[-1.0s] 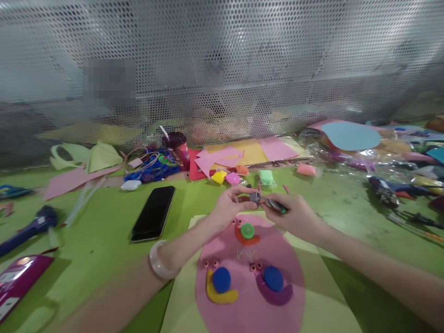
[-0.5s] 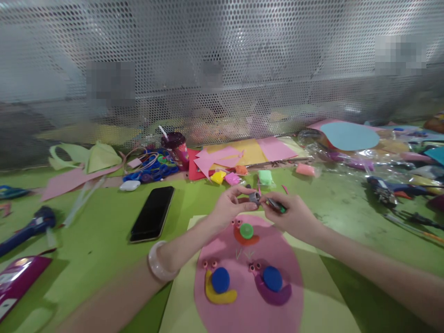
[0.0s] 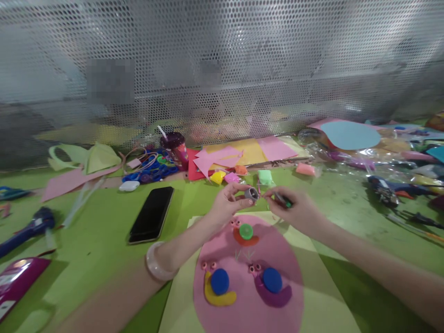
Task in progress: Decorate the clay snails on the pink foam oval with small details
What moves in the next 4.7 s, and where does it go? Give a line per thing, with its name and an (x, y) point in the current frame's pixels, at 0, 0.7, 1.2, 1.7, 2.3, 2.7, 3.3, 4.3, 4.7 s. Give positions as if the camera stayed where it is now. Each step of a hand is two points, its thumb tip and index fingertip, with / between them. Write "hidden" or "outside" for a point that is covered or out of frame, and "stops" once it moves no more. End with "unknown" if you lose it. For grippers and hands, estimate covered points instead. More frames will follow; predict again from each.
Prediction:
small gray cylindrical container: (252, 193) (243, 184) (242, 185) (246, 189) (247, 191) (248, 194) (250, 195) stops
green utility knife: (282, 200) (287, 201) (280, 213) (295, 189) (312, 160) (325, 182) (329, 187) (335, 185) (337, 180)
left hand: (254, 203)/(247, 191) (241, 186)/(238, 178) (244, 189)/(240, 180) (246, 191)/(243, 183) (250, 197)/(247, 186) (251, 199)/(250, 187) stops
right hand: (271, 198)/(268, 200) (288, 207)/(288, 209) (286, 215)/(284, 217) unknown

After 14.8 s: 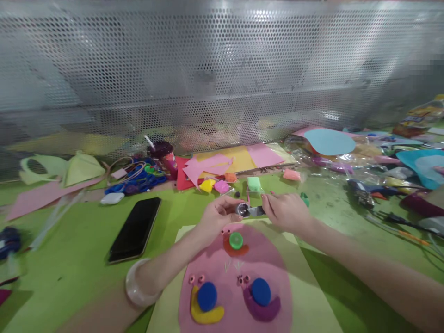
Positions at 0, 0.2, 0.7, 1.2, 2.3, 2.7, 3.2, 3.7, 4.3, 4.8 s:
green utility knife: (275, 207) (275, 207) (276, 206) (315, 196) (304, 196) stops
right hand: (264, 197)/(273, 211) (263, 197)/(273, 210) (266, 195)/(275, 208) (288, 184)/(290, 191) (255, 209)/(252, 213) (256, 208)/(253, 212) (254, 210)/(250, 212) (255, 210)/(252, 214) (257, 211)/(260, 218) (259, 211)/(260, 217)

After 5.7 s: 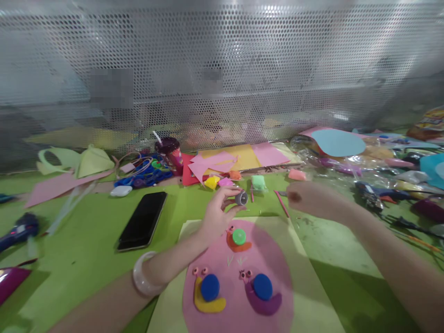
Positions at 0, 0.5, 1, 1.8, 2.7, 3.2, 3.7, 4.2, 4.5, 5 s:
small gray cylindrical container: (241, 198) (243, 200) (243, 201) (246, 208) (239, 197) (248, 206) (248, 207) (246, 200) (244, 196) (241, 195)
green utility knife: (286, 194) (286, 194) (286, 194) (286, 194) (286, 194) (286, 194) (286, 194) (286, 194) (299, 194) (299, 183)
left hand: (245, 207)/(239, 196) (246, 208)/(241, 196) (247, 209)/(245, 194) (249, 213)/(250, 206) (245, 206)/(240, 192) (252, 215)/(250, 201) (253, 215)/(251, 201) (247, 206)/(248, 194) (244, 201)/(246, 190) (242, 199)/(244, 189)
right hand: (298, 200)/(300, 205) (311, 202)/(310, 209) (299, 200)/(299, 205) (258, 207)/(256, 212) (286, 196)/(285, 200) (257, 209)/(253, 209) (257, 209)/(254, 211) (285, 190)/(290, 193) (294, 193)/(296, 195) (287, 183)/(286, 186)

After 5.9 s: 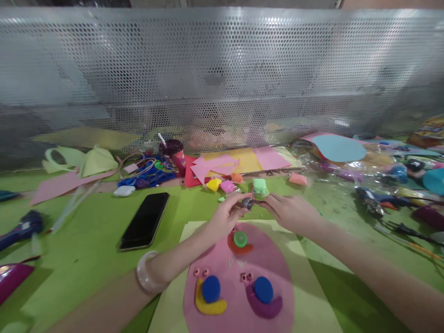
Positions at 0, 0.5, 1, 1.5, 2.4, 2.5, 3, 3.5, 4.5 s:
green utility knife: (273, 208) (271, 210) (272, 214) (271, 214) (274, 220) (275, 219) (276, 223) (278, 230) (279, 230)
left hand: (247, 208)/(253, 196) (241, 209)/(251, 199) (240, 209)/(249, 200) (240, 208)/(248, 199) (244, 205)/(246, 196) (244, 204)/(246, 195) (243, 200)/(243, 193) stops
right hand: (265, 204)/(268, 206) (263, 204)/(265, 212) (260, 206)/(261, 215) (258, 206)/(259, 217) (258, 205)/(266, 220) (259, 205)/(267, 220) (258, 204)/(267, 219) stops

